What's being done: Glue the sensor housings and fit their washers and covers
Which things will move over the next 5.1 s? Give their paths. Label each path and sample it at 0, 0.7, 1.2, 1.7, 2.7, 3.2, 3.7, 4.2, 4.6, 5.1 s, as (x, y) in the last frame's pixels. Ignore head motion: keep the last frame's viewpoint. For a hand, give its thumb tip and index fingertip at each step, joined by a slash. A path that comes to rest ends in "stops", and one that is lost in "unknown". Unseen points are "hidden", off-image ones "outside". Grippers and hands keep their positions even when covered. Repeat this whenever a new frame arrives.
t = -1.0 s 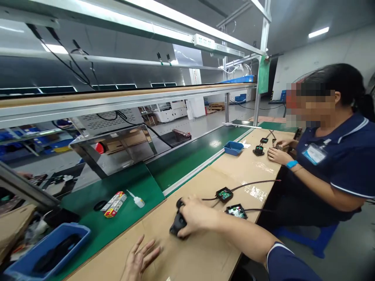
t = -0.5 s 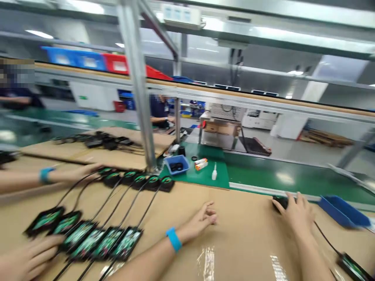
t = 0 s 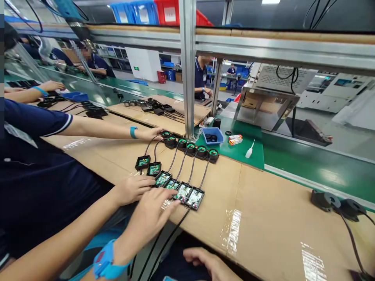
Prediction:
bunch of cabled black sensor assemblies: (191, 148) (191, 148) (191, 148) (190, 149) (211, 158) (250, 171) (290, 186) (297, 187) (300, 185) (300, 185)
black sensor housing with cable: (166, 135) (166, 135) (166, 135) (165, 136) (196, 152) (210, 160) (245, 173) (251, 178) (255, 182) (255, 182)
black sensor housing with cable: (171, 141) (171, 141) (171, 141) (171, 141) (191, 156) (228, 168) (265, 180) (270, 182) stops
left hand: (177, 201)/(175, 196) (158, 190)/(160, 188) (145, 146)/(145, 144) (170, 132)/(171, 132) unknown
right hand: outside/(180, 257) (159, 243)/(157, 223) (145, 275)/(148, 233) (127, 263)/(137, 219) (210, 248)/(205, 245) outside/(264, 278) outside outside (281, 233)/(282, 223) (256, 157)/(258, 155)

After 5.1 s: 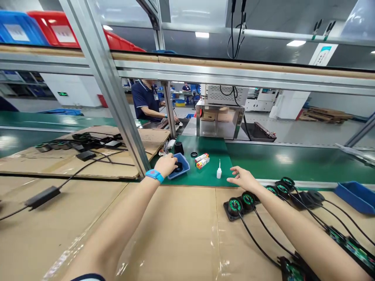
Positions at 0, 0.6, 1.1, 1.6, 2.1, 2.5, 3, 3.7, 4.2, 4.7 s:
black sensor housing with cable: (234, 208) (234, 208) (234, 208) (234, 208) (234, 208) (225, 228) (221, 251) (224, 266) stops
small white glue bottle: (219, 173) (223, 169) (268, 202) (277, 205) (285, 207) (278, 208) (272, 223) (264, 212) (271, 248) (268, 250)
black slotted washer: hidden (179, 163) (182, 191) (186, 227) (191, 221) stops
black slotted washer: hidden (181, 165) (203, 213) stops
left hand: (179, 164)/(177, 159) (185, 166)/(182, 164) (202, 206)/(199, 206) (193, 223)/(191, 217) (233, 220)/(226, 196) (229, 231)/(225, 218) (229, 256)/(225, 238) (228, 271)/(234, 249) (226, 267)/(225, 252) (227, 268)/(222, 257)
right hand: (228, 176)/(229, 172) (220, 167)/(220, 166) (266, 203)/(265, 200) (277, 208)/(276, 207) (289, 210)/(279, 206) (282, 204)/(273, 203) (277, 211)/(268, 220) (267, 199)/(260, 210) (261, 249)/(259, 243) (256, 253)/(256, 245)

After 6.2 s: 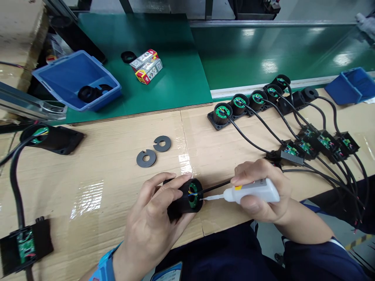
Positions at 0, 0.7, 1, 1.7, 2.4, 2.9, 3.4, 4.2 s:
black sensor housing with cable: (189, 197) (190, 198) (190, 199) (198, 193) (197, 192) (198, 203) stops
black sensor housing with cable: (221, 115) (221, 115) (221, 115) (221, 115) (221, 115) (221, 115) (198, 152) (193, 173)
small white glue bottle: (252, 192) (247, 181) (253, 183) (240, 168) (251, 155) (289, 134) (278, 134) (258, 167)
left hand: (194, 198)/(182, 198) (192, 197)/(183, 201) (196, 199)/(186, 189) (211, 207)/(206, 174) (212, 207)/(205, 177) (220, 137)/(208, 109) (210, 158)/(197, 142) (196, 172)/(190, 162)
right hand: (240, 204)/(234, 183) (230, 189)/(231, 176) (239, 191)/(235, 175) (228, 171)/(227, 170) (247, 144)/(240, 156) (310, 109)/(274, 130) (292, 112)/(265, 131) (241, 171)/(241, 163)

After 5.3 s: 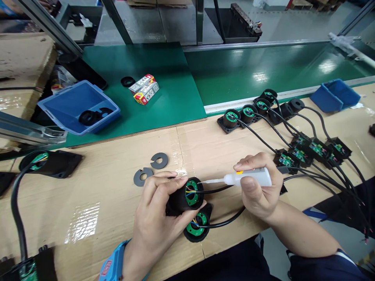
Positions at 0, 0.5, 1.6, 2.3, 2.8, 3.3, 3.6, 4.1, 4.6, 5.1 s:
black sensor housing with cable: (189, 194) (197, 189) (196, 176) stops
small white glue bottle: (248, 178) (236, 168) (221, 128) (180, 101) stops
black slotted washer: (142, 177) (142, 177) (142, 177) (147, 188) (189, 228) (166, 228) (168, 243) (201, 232) (202, 229) (196, 228)
left hand: (198, 196)/(187, 180) (207, 200)/(198, 173) (159, 185)/(156, 174) (153, 193)/(148, 191) (203, 239)/(189, 240) (167, 240)/(168, 231) (174, 255)/(167, 238) (204, 254)/(210, 216) (185, 250)/(207, 230) (204, 265)/(205, 219)
right hand: (241, 179)/(238, 169) (225, 170)/(226, 167) (214, 131)/(215, 122) (186, 105)/(196, 86) (222, 226)/(220, 221) (221, 220)/(221, 221) (220, 219)/(221, 221) (220, 221)/(220, 219) (213, 260)/(213, 247) (200, 264)/(206, 252)

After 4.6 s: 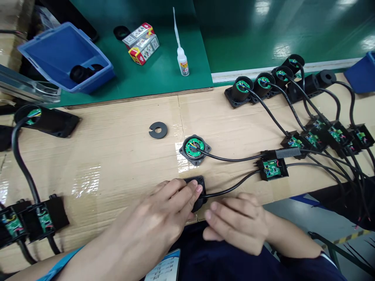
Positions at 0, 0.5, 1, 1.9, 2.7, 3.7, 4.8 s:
black sensor housing with cable: (196, 193) (191, 194) (189, 196) stops
black sensor housing with cable: (195, 148) (195, 148) (195, 148) (186, 155) (186, 159) stops
black slotted washer: (195, 197) (190, 197) (187, 200) stops
black slotted washer: (158, 130) (158, 130) (158, 130) (158, 130) (157, 131) (144, 155) (184, 158)
left hand: (177, 213)/(201, 199) (195, 228)/(200, 190) (196, 225)/(195, 191) (190, 162)/(182, 143) (146, 129)/(144, 123) (150, 159)/(146, 156) (190, 166)/(198, 142)
right hand: (203, 225)/(205, 215) (191, 226)/(198, 218) (195, 222)/(196, 215) (192, 224)/(195, 215) (191, 222)/(195, 213) (193, 225)/(194, 219) (190, 223)/(195, 214)

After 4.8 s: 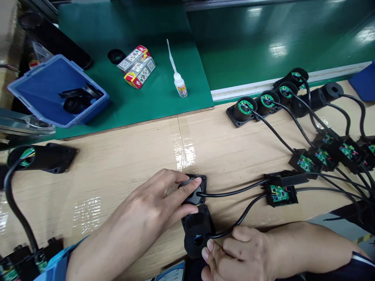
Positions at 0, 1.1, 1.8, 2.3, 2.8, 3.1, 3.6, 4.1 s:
left hand: (198, 212)/(205, 180) (186, 193)/(203, 185) (189, 195)/(205, 185) (188, 193)/(205, 182) (194, 188)/(204, 173) (203, 186)/(205, 183) (201, 187)/(203, 181) (192, 200)/(203, 205)
right hand: (201, 266)/(205, 255) (198, 238)/(196, 213) (217, 225)/(201, 214) (210, 242)/(198, 219) (209, 244)/(197, 222) (207, 249)/(197, 222) outside (238, 269)/(235, 246)

